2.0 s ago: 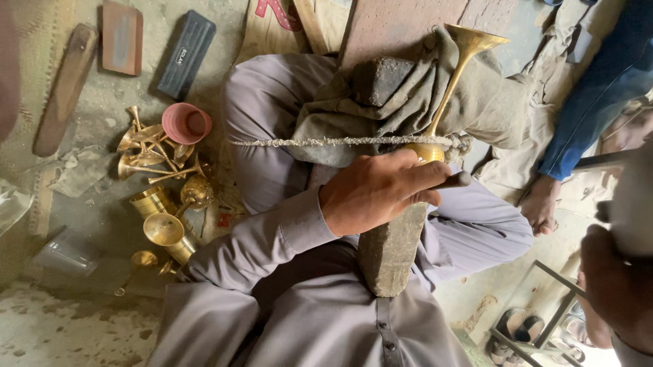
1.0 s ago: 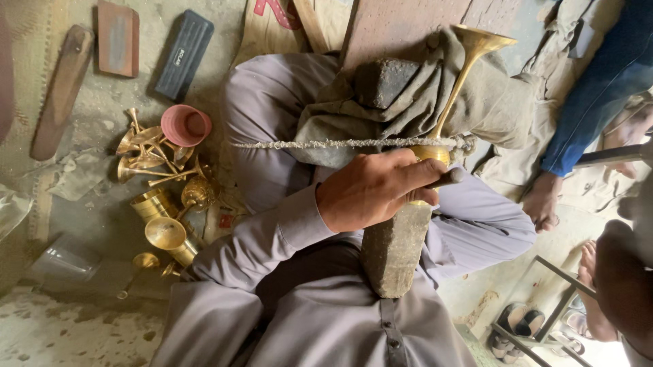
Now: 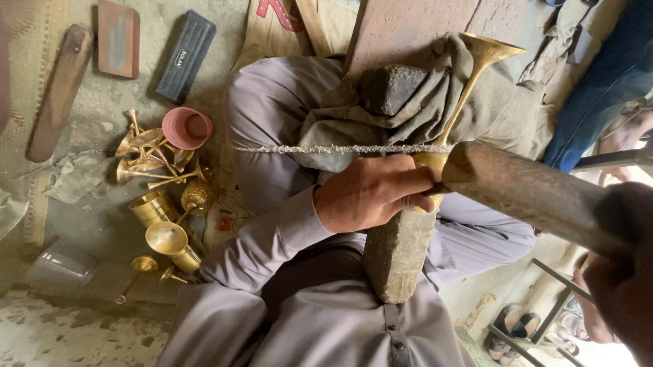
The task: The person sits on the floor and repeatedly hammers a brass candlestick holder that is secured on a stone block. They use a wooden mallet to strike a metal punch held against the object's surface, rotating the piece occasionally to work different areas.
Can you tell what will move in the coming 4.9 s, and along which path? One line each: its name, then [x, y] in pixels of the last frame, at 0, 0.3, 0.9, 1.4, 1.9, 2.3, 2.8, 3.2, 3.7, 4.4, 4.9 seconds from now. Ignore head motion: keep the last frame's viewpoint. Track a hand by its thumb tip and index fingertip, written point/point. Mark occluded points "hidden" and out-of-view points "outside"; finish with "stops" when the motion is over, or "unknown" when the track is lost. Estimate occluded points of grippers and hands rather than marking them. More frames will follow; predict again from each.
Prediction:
wooden mallet stick: [541, 199] [576, 208] [533, 195] [547, 194] [556, 186] [510, 186] [443, 187] [474, 184] [552, 173] [578, 165] [566, 185]
metal punch: [437, 189] [439, 184] [420, 185] [419, 179] [410, 174] [377, 159] [373, 157] [405, 168] [498, 160] stops
left hand: [436, 211]/[453, 178] [431, 210]/[444, 173] [423, 205]/[436, 173] [417, 202]/[429, 172] [406, 195]/[413, 173] [384, 177]/[375, 168] [384, 180]/[380, 167] [421, 189]/[410, 163] [494, 181]/[501, 151] [492, 178]/[498, 150] [496, 180]/[503, 150]
right hand: [596, 231]/[598, 181] [599, 234]/[599, 182] [595, 232]/[596, 179] [596, 227]/[594, 172] [583, 209]/[574, 172] [493, 218]/[527, 189] [426, 225]/[418, 192] [444, 205]/[453, 185] [518, 208]/[550, 178] [570, 207]/[595, 170] [567, 201]/[588, 176]

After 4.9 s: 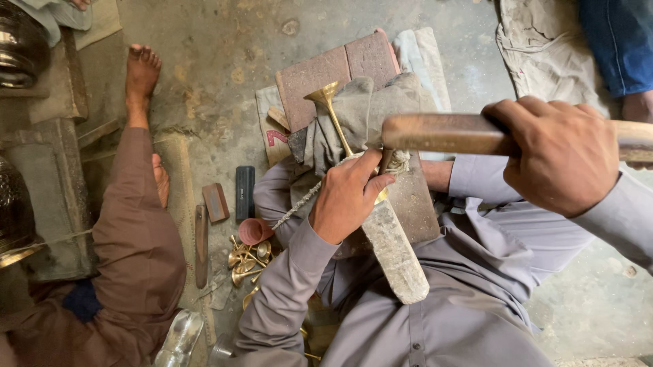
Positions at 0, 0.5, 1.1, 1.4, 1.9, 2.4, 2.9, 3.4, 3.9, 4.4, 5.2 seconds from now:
wooden mallet stick: [490, 136] [478, 113] [478, 117] [478, 146] [480, 114] [486, 149] [491, 159] [467, 157] [454, 156] [426, 153] [450, 155]
metal punch: [385, 161] [386, 163] [383, 165] [382, 173] [380, 172] [376, 171] [370, 175] [368, 182] [356, 187] [345, 192] [361, 184]
left hand: [393, 176]/[377, 156] [394, 178]/[379, 157] [394, 181]/[378, 159] [393, 186]/[378, 162] [392, 187]/[377, 165] [387, 185]/[371, 170] [383, 186]/[370, 170] [380, 191]/[366, 173] [376, 193]/[364, 183] [368, 191]/[358, 179] [376, 199]/[361, 186]
right hand: [511, 146]/[499, 116] [506, 143]/[494, 105] [500, 155]/[487, 114] [514, 156]/[496, 129] [497, 151]/[496, 109] [513, 158]/[505, 134] [507, 158]/[507, 141] [509, 168]/[501, 139] [488, 171]/[469, 127] [456, 164]/[453, 128] [477, 163]/[470, 137]

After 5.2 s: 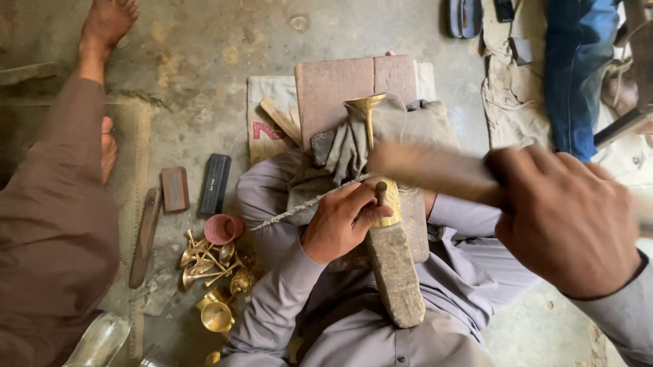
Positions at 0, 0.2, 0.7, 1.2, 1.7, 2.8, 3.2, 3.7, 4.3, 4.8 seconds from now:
wooden mallet stick: [480, 181] [480, 174] [487, 179] [476, 177] [477, 167] [441, 172] [440, 174] [430, 171] [421, 159] [450, 162]
metal punch: [380, 195] [377, 193] [370, 192] [369, 200] [373, 199] [373, 207] [373, 206] [370, 205] [368, 202] [364, 203]
left hand: [394, 213]/[378, 197] [392, 211]/[378, 200] [389, 211]/[375, 194] [389, 212]/[374, 201] [388, 216]/[374, 205] [382, 215]/[376, 206] [382, 217]/[377, 207] [382, 217]/[376, 206] [380, 215]/[375, 207] [374, 215]/[371, 202]
right hand: [505, 194]/[503, 168] [510, 194]/[498, 163] [498, 187]/[485, 159] [497, 179]/[482, 155] [494, 171]/[480, 150] [484, 183]/[472, 144] [484, 183]/[461, 145] [488, 178]/[455, 143] [478, 179]/[457, 144] [479, 181]/[452, 133]

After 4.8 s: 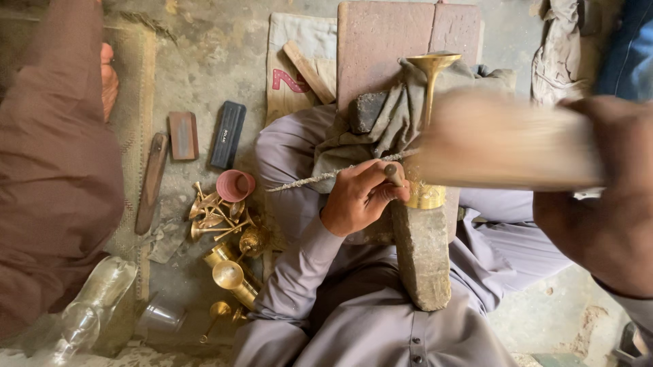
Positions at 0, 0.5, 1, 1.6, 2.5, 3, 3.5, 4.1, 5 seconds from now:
wooden mallet stick: [515, 143] [558, 221] [522, 248] [606, 281] [558, 230] [548, 210] [548, 94] [535, 76] [536, 76]
metal punch: [394, 175] [356, 155] [340, 128] [390, 158] [425, 184] [371, 132] [434, 118] [435, 124] [433, 133]
engraved brass goblet-shaped holder: [428, 133] [428, 133] [428, 133] [417, 117] [422, 141] [423, 158] stops
left hand: [403, 189]/[402, 175] [367, 166]/[362, 148] [359, 141]/[343, 134] [398, 167]/[392, 138] [425, 201]/[424, 174] [400, 152]/[379, 134] [438, 153]/[419, 132] [435, 161]/[419, 137] [433, 167]/[422, 138]
right hand: [545, 168]/[530, 109] [526, 237]/[550, 235] [503, 254]/[503, 241] [570, 290]/[581, 270] [528, 229]/[532, 229] [522, 211]/[542, 197] [555, 153]/[581, 98] [568, 126]/[569, 77] [559, 130]/[569, 88]

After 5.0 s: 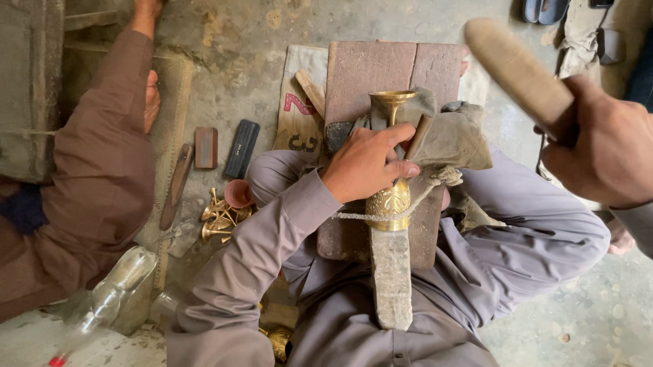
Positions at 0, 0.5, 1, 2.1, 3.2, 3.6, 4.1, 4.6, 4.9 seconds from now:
wooden mallet stick: [525, 84] [507, 122] [521, 90] [503, 133] [504, 146] [533, 223] [534, 227] [486, 198] [486, 198]
metal punch: [416, 140] [416, 142] [414, 143] [412, 150] [410, 155] [372, 65] [417, 54] [402, 27] [432, 12]
engraved brass goblet-shaped holder: [390, 163] [390, 163] [390, 163] [390, 163] [390, 163] [402, 150] [400, 143] [400, 145] [393, 141]
left hand: [416, 170]/[408, 144] [415, 173]/[412, 144] [413, 175]/[410, 146] [413, 179]/[407, 154] [411, 181]/[407, 158] [382, 86]/[380, 74] [411, 74]/[400, 64] [392, 46]/[382, 44] [429, 18]/[411, 22]
right hand: [551, 136]/[562, 93] [561, 157]/[543, 112] [540, 151]/[552, 113] [567, 160]/[539, 120] [569, 174]/[550, 140] [522, 268]/[539, 234] [506, 266]/[517, 237] [428, 226]/[460, 199] [373, 197]/[407, 170]

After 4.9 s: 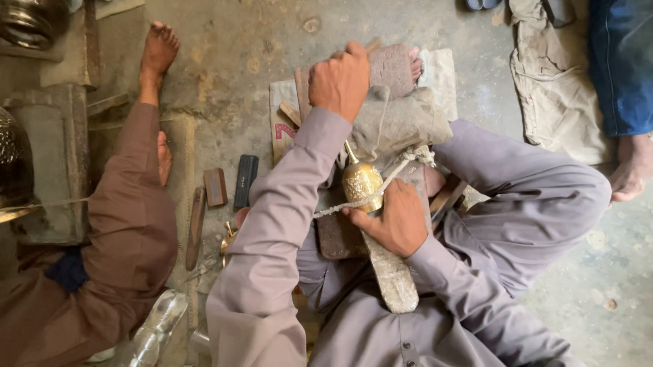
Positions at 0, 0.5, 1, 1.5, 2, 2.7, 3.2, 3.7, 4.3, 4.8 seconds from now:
wooden mallet stick: [449, 196] [449, 196] [449, 196] [449, 196] [449, 196] [450, 194] [451, 193] [491, 229] [490, 97] [450, 71]
metal punch: [365, 50] [339, 58] [330, 62] [390, 52] [387, 69] [315, 79] [292, 184] [327, 146] [372, 132] [380, 139]
left hand: [365, 55]/[350, 62] [352, 70]/[332, 81] [342, 86]/[318, 82] [372, 60]/[367, 72] [366, 72]/[362, 78] [325, 86]/[323, 84] [310, 184]/[303, 179] [350, 159]/[335, 151] [384, 154]/[364, 139] [388, 165]/[373, 146]
right hand: [348, 212]/[377, 182] [353, 218]/[366, 190] [366, 213]/[370, 176] [348, 217]/[373, 176] [350, 217]/[362, 197] [432, 202]/[431, 188] [424, 197]/[463, 195] [479, 245]/[483, 221] [499, 150]/[517, 116] [496, 110]/[482, 77]

